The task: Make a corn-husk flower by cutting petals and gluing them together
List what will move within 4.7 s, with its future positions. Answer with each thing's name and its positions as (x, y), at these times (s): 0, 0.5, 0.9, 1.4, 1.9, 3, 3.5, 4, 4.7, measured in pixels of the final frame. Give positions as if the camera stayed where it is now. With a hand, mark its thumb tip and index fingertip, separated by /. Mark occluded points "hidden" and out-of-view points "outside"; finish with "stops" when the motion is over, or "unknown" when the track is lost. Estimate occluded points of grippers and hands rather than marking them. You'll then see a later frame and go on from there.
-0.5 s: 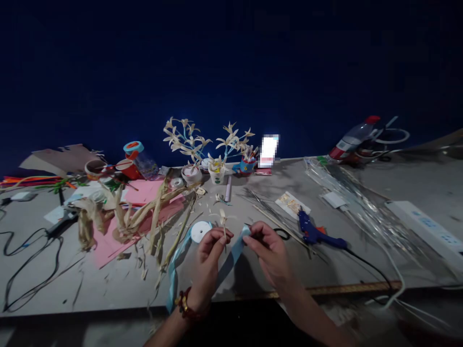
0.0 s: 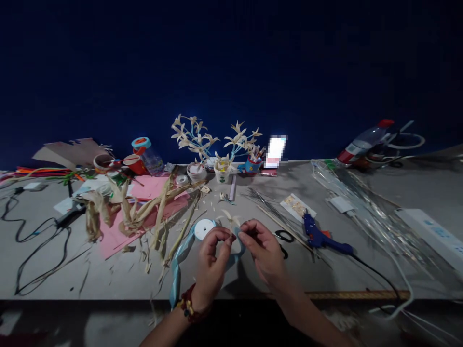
small corn-husk flower on a stem: (231, 223) (234, 223) (235, 223) (236, 222) (239, 222) (239, 226) (245, 226) (239, 225) (237, 226)
left hand: (229, 237)/(230, 243) (230, 239)/(232, 246) (230, 240)/(233, 246) (232, 241)/(235, 246) (234, 243)/(238, 246) (233, 245)/(237, 249) (233, 247)/(240, 251) (235, 243)/(237, 249) (236, 246)/(232, 247)

